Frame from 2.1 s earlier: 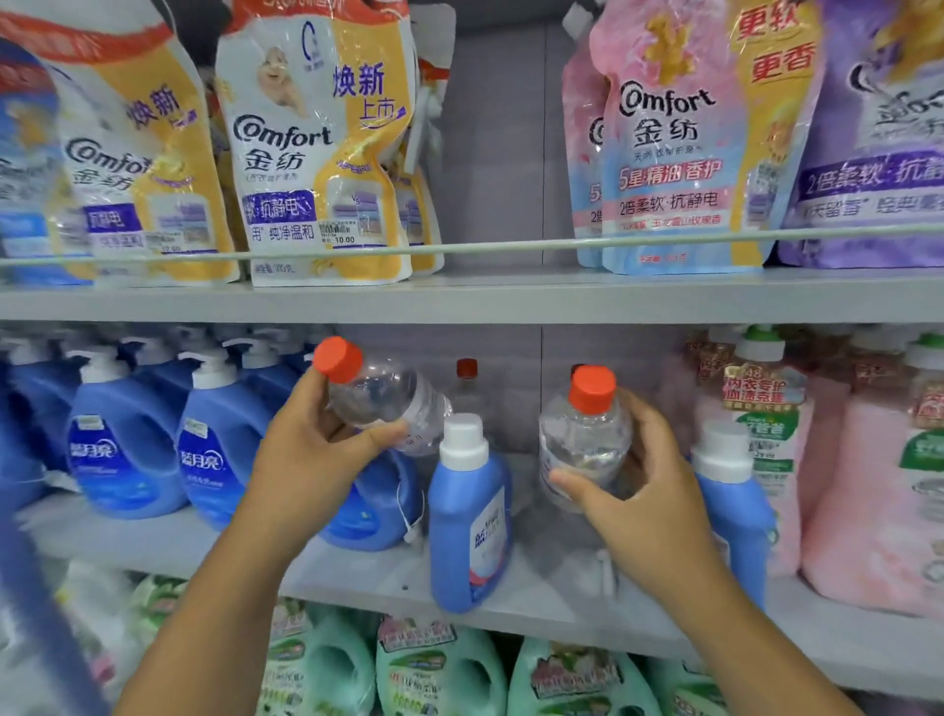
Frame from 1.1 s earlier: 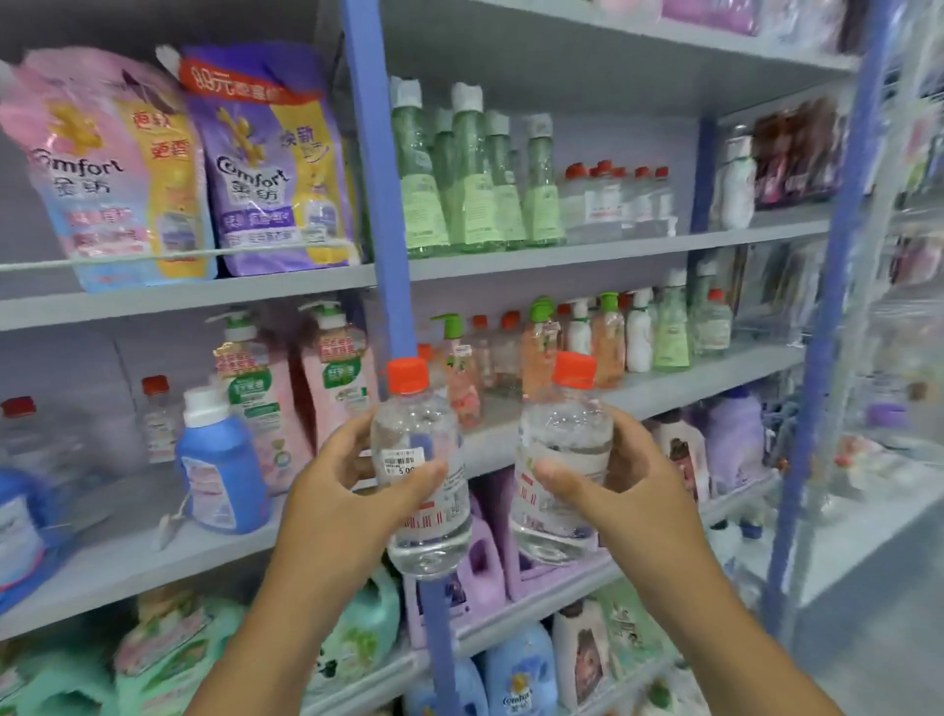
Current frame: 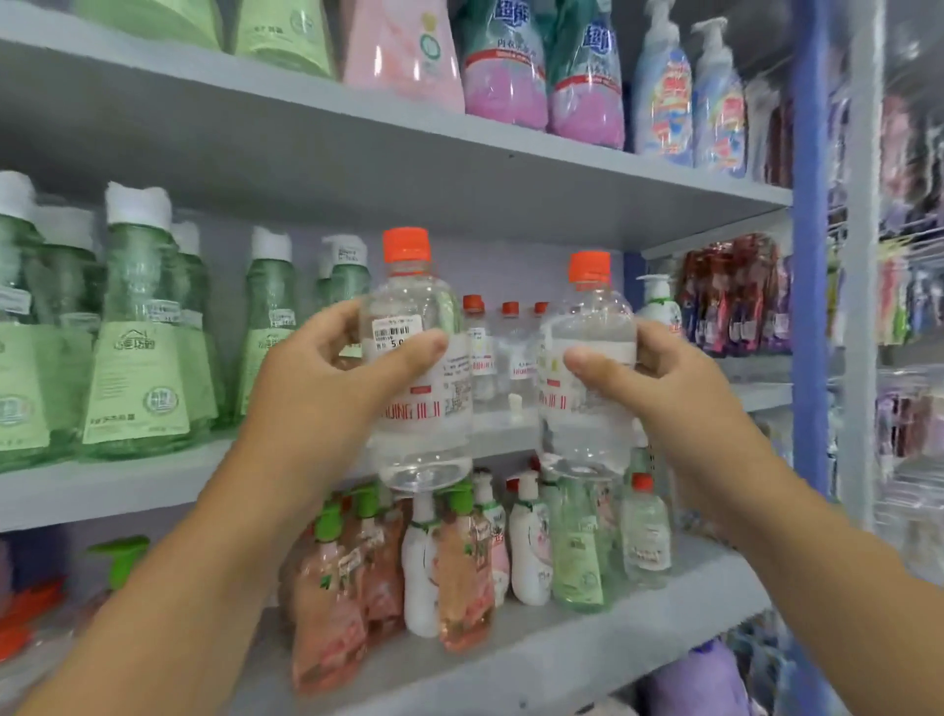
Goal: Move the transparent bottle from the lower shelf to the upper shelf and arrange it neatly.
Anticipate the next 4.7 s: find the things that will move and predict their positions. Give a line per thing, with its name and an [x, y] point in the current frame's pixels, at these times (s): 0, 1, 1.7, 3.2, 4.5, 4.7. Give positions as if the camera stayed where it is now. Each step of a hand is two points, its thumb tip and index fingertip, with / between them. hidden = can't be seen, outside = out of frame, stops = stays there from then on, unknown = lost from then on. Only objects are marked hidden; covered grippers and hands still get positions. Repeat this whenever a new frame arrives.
clear bottle with red cap: [415, 369] [505, 357] [547, 353] [564, 353] [514, 355] [511, 354]
clear bottle with red cap: [588, 369] [573, 350] [592, 347] stops
clear bottle with red cap: hidden [492, 322] [445, 357] [424, 358] [440, 352] [440, 352]
clear bottle with red cap: hidden [484, 350] [484, 350] [466, 355] stops
left hand: [442, 342]/[422, 312] [532, 339]/[491, 322] [461, 325]/[410, 298] [434, 329]/[417, 303] [531, 322]/[518, 297] [529, 336]/[513, 302]
right hand: [570, 362]/[578, 332] [549, 350]/[557, 336] [534, 310]/[539, 278] [458, 340]/[457, 327] [516, 337]/[511, 313] [573, 291]/[578, 274]

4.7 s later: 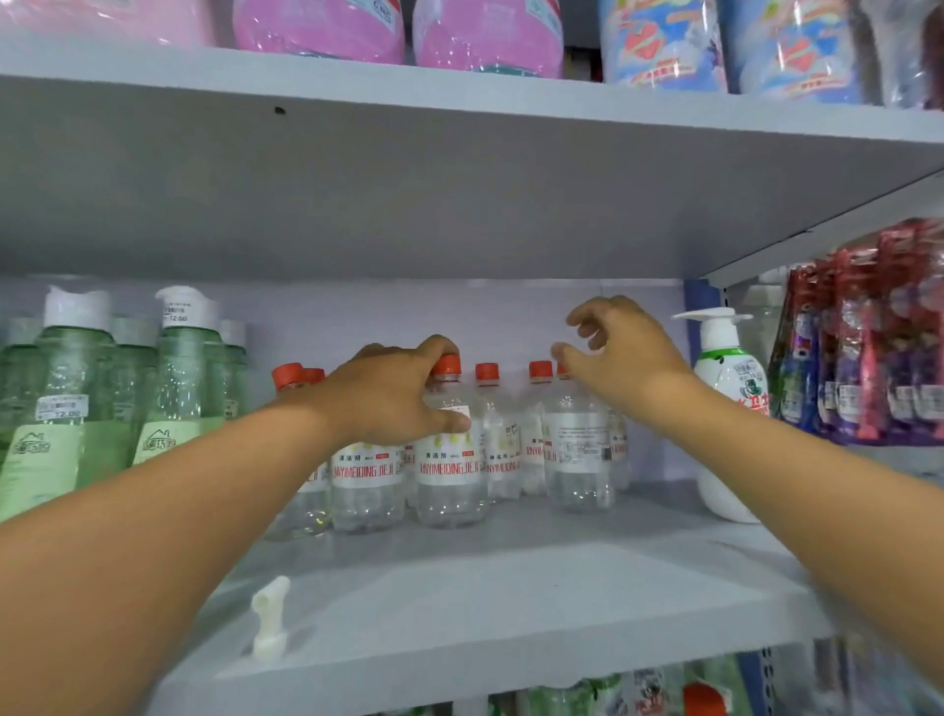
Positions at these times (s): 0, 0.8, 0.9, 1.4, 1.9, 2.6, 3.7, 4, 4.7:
clear bottle with red cap: [578, 443] [511, 443] [508, 442] [507, 443] [504, 435] stops
white and pink pump bottle: [732, 413] [732, 413] [732, 413] [732, 413] [732, 413] [634, 425] outside outside outside
white and pink pump bottle: hidden hidden hidden hidden hidden [744, 418] outside outside outside
left hand: [471, 420]/[456, 364] [456, 412]/[443, 343] [457, 413]/[444, 342] [456, 415]/[442, 340] [589, 358]/[569, 348] [688, 437]/[637, 394] outside outside outside
right hand: [550, 342]/[566, 316] [486, 418]/[510, 384] [481, 410]/[507, 378] [491, 415]/[508, 382] [741, 408]/[751, 398] [710, 429]/[715, 424] outside outside outside

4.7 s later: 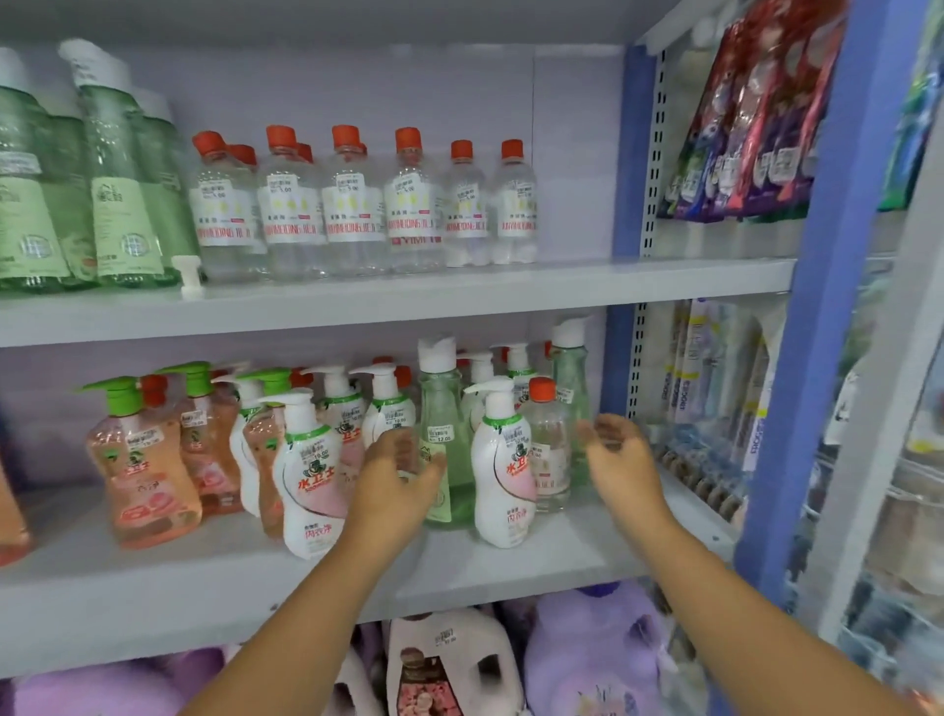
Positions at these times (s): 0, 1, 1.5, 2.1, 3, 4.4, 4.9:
green bottle with white cap: [443, 435] [417, 466] [417, 491] outside outside outside outside
green bottle with white cap: [571, 396] [618, 447] [612, 487] hidden outside outside hidden
left hand: [442, 457]/[418, 432] [449, 523]/[401, 462] [454, 564]/[419, 514] outside outside outside outside
right hand: [580, 421]/[594, 418] [610, 492]/[629, 443] [587, 545]/[612, 508] outside outside/[43, 217] outside outside

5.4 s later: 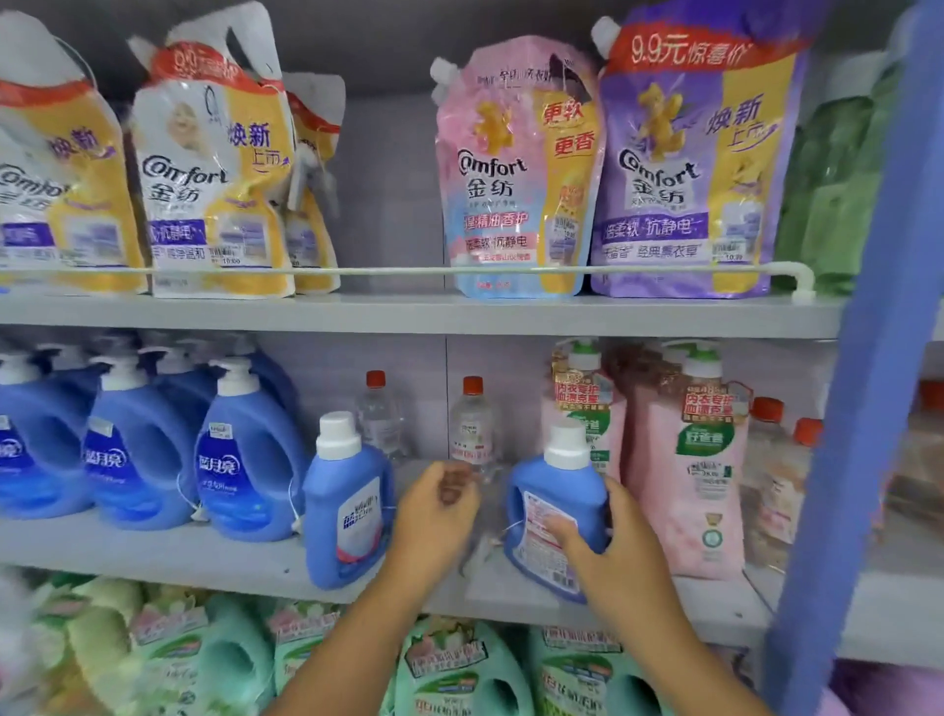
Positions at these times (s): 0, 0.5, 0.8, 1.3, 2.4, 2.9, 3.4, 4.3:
clear bottle with red cap: [472, 428] [472, 426] [435, 477] [415, 489] [570, 560] [615, 539] [594, 515] [615, 534]
clear bottle with red cap: [379, 418] [379, 418] [379, 418] [378, 405] [727, 537] [704, 551] [685, 531] [589, 477]
small blue detergent bottle: [558, 514] [553, 474] [553, 474] [553, 474] [553, 474] [553, 474] [553, 474] [496, 497]
left hand: [469, 495]/[473, 478] [497, 427]/[469, 408] [457, 475]/[433, 437] [425, 498]/[378, 450] [605, 586]/[581, 524] [677, 551]/[612, 488] [617, 545]/[576, 499] [337, 528]/[322, 498]
right hand: [562, 526]/[573, 478] [555, 487]/[603, 429] [449, 381]/[443, 367] [347, 416]/[361, 410] [697, 520]/[725, 456] [685, 532]/[710, 474] [647, 561]/[730, 477] [461, 453]/[494, 401]

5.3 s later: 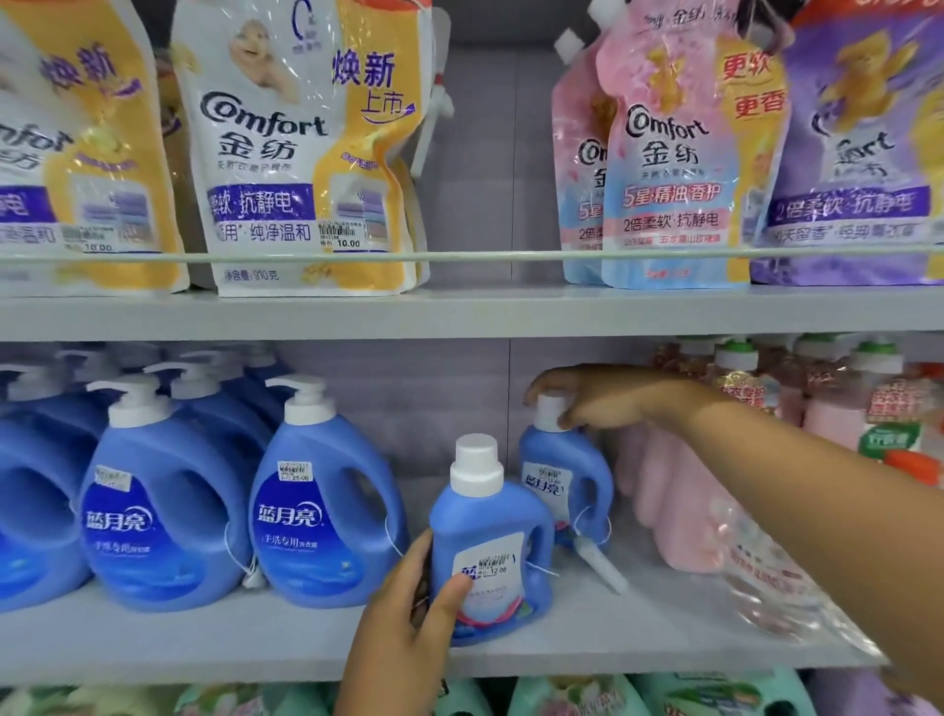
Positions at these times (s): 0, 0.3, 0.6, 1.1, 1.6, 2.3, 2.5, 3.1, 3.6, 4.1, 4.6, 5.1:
clear bottle with red cap: [767, 568] [767, 568] [767, 568] [767, 568] [767, 568] [767, 568] [767, 568] [767, 568] [752, 532] [841, 577] outside outside
clear bottle with red cap: [912, 480] [912, 480] [912, 480] [912, 480] [912, 480] [912, 480] [912, 480] [912, 480] [938, 550] outside hidden hidden
small blue detergent bottle: [490, 546] [508, 539] [522, 516] [520, 509] [520, 503] [528, 504] [528, 504] [528, 504] [528, 504] [528, 504] [528, 504] hidden
small blue detergent bottle: [563, 472] [555, 465] [497, 432] [512, 447] [512, 447] [512, 447] [512, 447] [512, 447] [512, 447] [512, 447] hidden hidden
left hand: [466, 581]/[453, 532] [489, 600]/[476, 531] [515, 567]/[491, 505] [514, 523]/[490, 467] [504, 522]/[490, 479] [198, 512]/[80, 443] [199, 512]/[83, 451] [701, 595]/[675, 543] [875, 617]/[767, 544] outside/[869, 590] outside unknown
right hand: [564, 425]/[531, 403] [523, 424]/[520, 399] [505, 431]/[476, 404] [528, 542]/[546, 464] [519, 532]/[567, 449] [308, 470]/[325, 415] [310, 470]/[327, 416] [912, 549]/[934, 518] [852, 600]/[894, 519] outside outside unknown

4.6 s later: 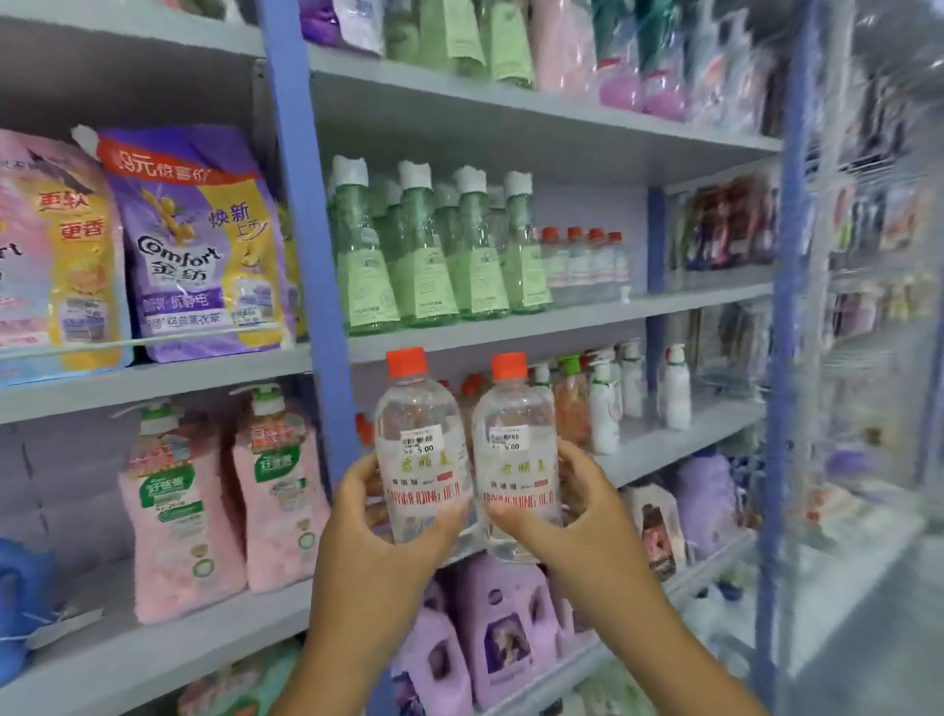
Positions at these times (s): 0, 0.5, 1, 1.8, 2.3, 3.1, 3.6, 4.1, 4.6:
clear bottle with red cap: [422, 450] [678, 320] [683, 241] [630, 264] [616, 267] [622, 264] stops
clear bottle with red cap: [515, 455] [812, 296] [759, 237] [675, 260] [641, 264] stops
white and pink pump bottle: [674, 390] [674, 390] [674, 390] [674, 390] [674, 390] [674, 390] [674, 390] [645, 389] [639, 374]
left hand: [465, 502]/[399, 448] [777, 336]/[688, 299] [732, 256]/[689, 232] [674, 275]/[634, 260] [644, 279]/[628, 280] [641, 278]/[631, 286] [712, 371]/[692, 367] [661, 400]/[642, 394] [693, 398]/[667, 383]
right hand: [490, 508]/[530, 436] [788, 339]/[791, 295] [749, 255]/[747, 236] [679, 276]/[669, 264] [645, 282]/[633, 276] [649, 277]/[638, 276] [712, 365]/[714, 354] [684, 400]/[681, 375] [689, 405]/[675, 388]

